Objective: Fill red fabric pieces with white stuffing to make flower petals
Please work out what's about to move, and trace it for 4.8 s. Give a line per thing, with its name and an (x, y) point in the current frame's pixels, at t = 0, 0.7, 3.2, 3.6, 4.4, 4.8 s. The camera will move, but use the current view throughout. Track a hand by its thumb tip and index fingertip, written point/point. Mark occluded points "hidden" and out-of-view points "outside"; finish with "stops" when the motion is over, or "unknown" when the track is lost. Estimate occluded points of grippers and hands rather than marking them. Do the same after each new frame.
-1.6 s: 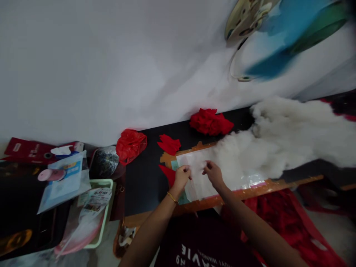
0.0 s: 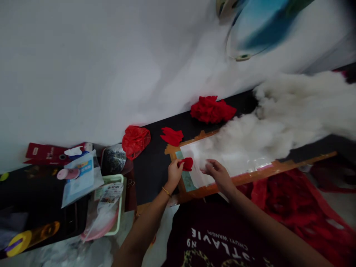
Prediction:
red fabric cone: (187, 164) (186, 160) (198, 174) (197, 176) (199, 179) (193, 175)
left hand: (182, 163)/(183, 163) (201, 165)/(204, 166) (192, 156)/(193, 157) (194, 156)/(192, 158) (202, 166)/(196, 162) (188, 157)/(192, 162)
right hand: (206, 165)/(205, 162) (195, 166)/(194, 168) unknown

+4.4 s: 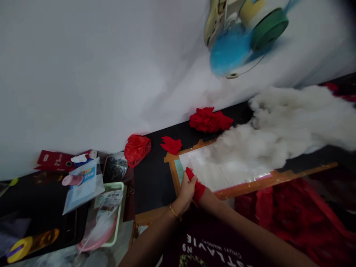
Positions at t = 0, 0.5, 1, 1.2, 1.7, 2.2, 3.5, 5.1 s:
red fabric cone: (196, 187) (191, 182) (172, 165) stops
wad of white stuffing: hidden hidden (220, 147) (213, 152) (203, 152) (191, 157) (211, 143) (186, 156)
left hand: (198, 174)/(193, 170) (185, 165)/(189, 170) (186, 165)/(182, 159) (209, 162)/(202, 148) (198, 152)/(197, 148) (191, 160)/(189, 159) (210, 151)/(207, 140) (183, 164)/(182, 163)
right hand: (191, 192)/(186, 181) (184, 186)/(182, 181) (230, 160)/(223, 154) (224, 157)/(220, 152) (223, 155)/(217, 147) (196, 161)/(191, 156) (219, 143)/(215, 142) (191, 155)/(189, 153)

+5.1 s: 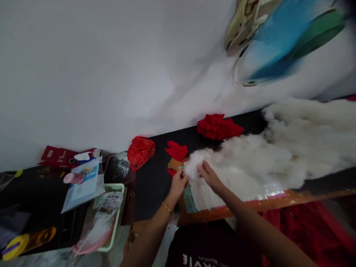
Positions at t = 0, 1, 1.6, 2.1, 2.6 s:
wad of white stuffing: (194, 166) (203, 184) (201, 181) (202, 172) (203, 170)
left hand: (190, 174)/(188, 173) (201, 184)/(201, 183) (197, 192)/(199, 187) (197, 183)/(196, 165) (193, 174)/(195, 174)
right hand: (199, 165)/(197, 162) (206, 175)/(200, 174) (206, 183)/(204, 181) (212, 178)/(207, 172) (219, 170)/(216, 166)

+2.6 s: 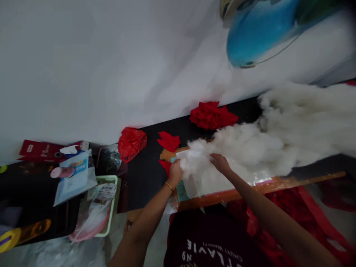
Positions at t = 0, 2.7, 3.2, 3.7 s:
wad of white stuffing: (194, 161) (194, 173) (197, 176) (204, 182)
right hand: (209, 160)/(207, 156) (194, 177)/(191, 169) (195, 181)/(194, 171) (199, 179)/(198, 174)

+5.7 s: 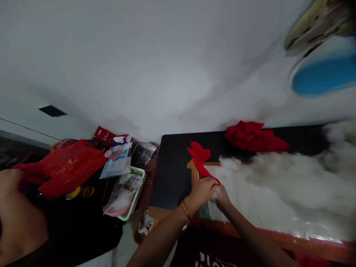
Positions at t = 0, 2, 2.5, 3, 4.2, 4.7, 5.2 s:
red fabric cone: (206, 174) hidden (199, 171) (211, 180) (208, 188) (205, 185) (201, 183)
wad of white stuffing: (215, 194) hidden (209, 185) (216, 203) hidden hidden (204, 195)

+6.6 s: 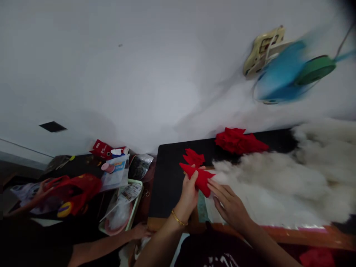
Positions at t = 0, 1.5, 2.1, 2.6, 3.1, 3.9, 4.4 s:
red fabric cone: (200, 179) (201, 174) (201, 176) (191, 169) (190, 172) (193, 176) (195, 175)
right hand: (217, 198)/(207, 187) (208, 193)/(205, 193) (211, 193)/(202, 187) (200, 184)/(193, 181) (198, 183)/(192, 183) (202, 191)/(194, 185) (205, 183)/(198, 178)

